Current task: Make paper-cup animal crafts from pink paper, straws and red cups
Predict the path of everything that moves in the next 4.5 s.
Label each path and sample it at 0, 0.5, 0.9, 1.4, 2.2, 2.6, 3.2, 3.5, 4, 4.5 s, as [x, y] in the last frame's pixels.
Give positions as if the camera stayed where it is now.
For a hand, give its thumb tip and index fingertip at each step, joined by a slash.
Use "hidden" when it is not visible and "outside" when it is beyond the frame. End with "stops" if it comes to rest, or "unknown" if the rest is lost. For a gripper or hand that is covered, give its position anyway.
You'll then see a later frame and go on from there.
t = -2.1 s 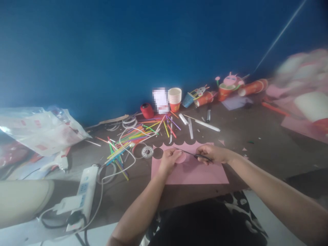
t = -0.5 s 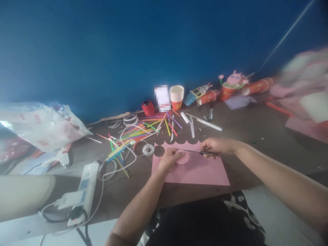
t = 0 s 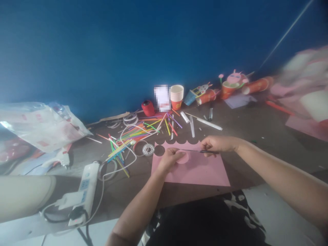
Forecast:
black-handled scissors: [199, 151] [199, 152] [208, 144] [225, 144] [230, 144] stops
small pink paper circle: [183, 158] [183, 158] [181, 151] [183, 149] [181, 157] hidden hidden hidden hidden hidden
pink sheet with scalloped edge: [191, 167] [191, 167] [191, 167] [191, 167] [191, 167] [186, 160] [189, 161] [186, 159] [179, 157] [174, 154]
small white tape roll: [148, 149] [148, 149] [148, 149] [148, 149] [148, 149] [148, 149] [148, 149] [143, 149] [136, 150] [137, 149]
left hand: [184, 152]/[183, 157] [185, 153]/[182, 159] [179, 146]/[180, 151] [181, 146]/[183, 148] [176, 154]/[180, 154] [160, 171]/[165, 168] [157, 171]/[162, 170] [145, 159]/[148, 160] [138, 158]/[141, 160] [150, 160]/[152, 165]
right hand: [203, 156]/[206, 155] [204, 156]/[207, 155] [207, 148]/[212, 149] [230, 150]/[238, 151] [192, 172]/[186, 161] [191, 169]/[184, 159] [171, 166]/[164, 161] [169, 167]/[161, 159] [162, 164]/[155, 157] [171, 161]/[166, 155]

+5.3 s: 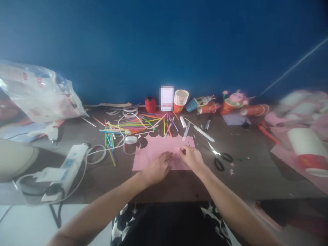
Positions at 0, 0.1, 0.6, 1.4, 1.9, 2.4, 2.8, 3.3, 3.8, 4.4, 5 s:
black-handled scissors: [218, 156] [218, 156] [218, 156] [214, 154] [185, 154] [186, 160] stops
left hand: [171, 167]/[176, 158] [172, 170]/[176, 157] [173, 169]/[176, 156] [172, 169]/[177, 156] [174, 170]/[177, 158] [172, 169]/[170, 166] [168, 168]/[162, 174] [161, 158]/[163, 162] [162, 159]/[161, 166] [158, 158]/[160, 160] unknown
right hand: [180, 149]/[183, 153] [179, 149]/[183, 153] [182, 155]/[179, 153] [215, 155]/[215, 154] [187, 156]/[185, 156] [195, 164]/[197, 163] [202, 168]/[204, 174] [203, 165]/[207, 175] [201, 164]/[206, 174] stops

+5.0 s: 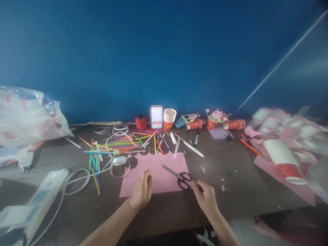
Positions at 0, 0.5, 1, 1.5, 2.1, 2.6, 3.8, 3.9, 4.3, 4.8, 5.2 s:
right hand: [193, 184]/[198, 194] [192, 184]/[199, 194] [192, 185]/[197, 194] [191, 185]/[196, 193] [193, 187]/[196, 194] [193, 188]/[196, 193] [190, 183]/[190, 180] [188, 182]/[189, 172] [179, 181]/[180, 163] stops

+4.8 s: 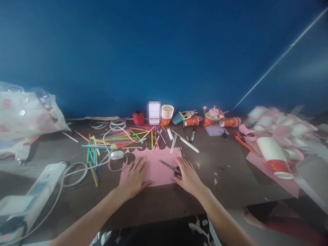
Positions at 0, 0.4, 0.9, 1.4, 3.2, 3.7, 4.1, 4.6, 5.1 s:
large pink offcut with round holes: hidden hidden hidden hidden [245, 131] [245, 131] [219, 139] [180, 153] [179, 161]
left hand: [150, 180]/[149, 161] [150, 180]/[148, 162] [150, 181]/[149, 161] [150, 181]/[144, 159] [151, 181]/[147, 161] [152, 184]/[147, 163] [151, 183]/[148, 162] [151, 175]/[152, 163] [156, 163]/[161, 166]

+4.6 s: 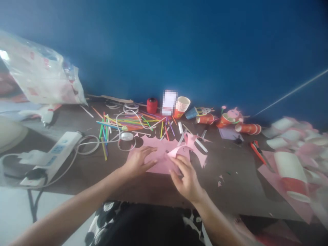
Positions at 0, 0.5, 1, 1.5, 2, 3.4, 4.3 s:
large pink offcut with round holes: [191, 146] [188, 155] [186, 168] [186, 182] [183, 187] [187, 195] [212, 186]
left hand: [157, 161]/[159, 150] [164, 151]/[167, 154] [170, 156]/[173, 161] [170, 158]/[168, 164] [165, 153]/[163, 160] [173, 164]/[171, 165] [170, 151]/[167, 155]
right hand: [173, 171]/[170, 157] [178, 175]/[175, 170] [181, 159]/[181, 151] [182, 167]/[181, 165] [183, 164]/[181, 161] [176, 166]/[175, 169] [197, 158]/[196, 163]

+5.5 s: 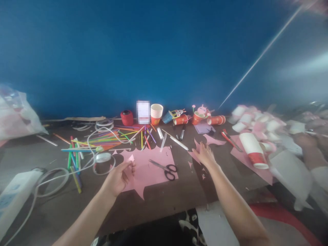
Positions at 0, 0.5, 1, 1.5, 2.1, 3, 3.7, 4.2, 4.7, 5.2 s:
small pointed pink paper scrap: [135, 178] [136, 178] [134, 163] [138, 164] [139, 165] [139, 163] [140, 159] [143, 159] [146, 173] [147, 179]
left hand: [132, 163]/[133, 161] [132, 165]/[134, 162] [134, 159]/[139, 155] [136, 156]/[142, 155] [131, 159]/[146, 159] [137, 160]/[142, 161] [140, 163]/[141, 164] [136, 160]/[137, 166] [133, 163]/[137, 162] [142, 165]/[142, 169]
right hand: [194, 149]/[200, 142] [192, 144]/[191, 137] [174, 150]/[171, 144] [149, 172]/[140, 173] [143, 167]/[139, 162] [141, 166]/[143, 166] [142, 165]/[146, 170] [145, 161]/[149, 168] [144, 163]/[149, 168] [145, 168]/[146, 165]

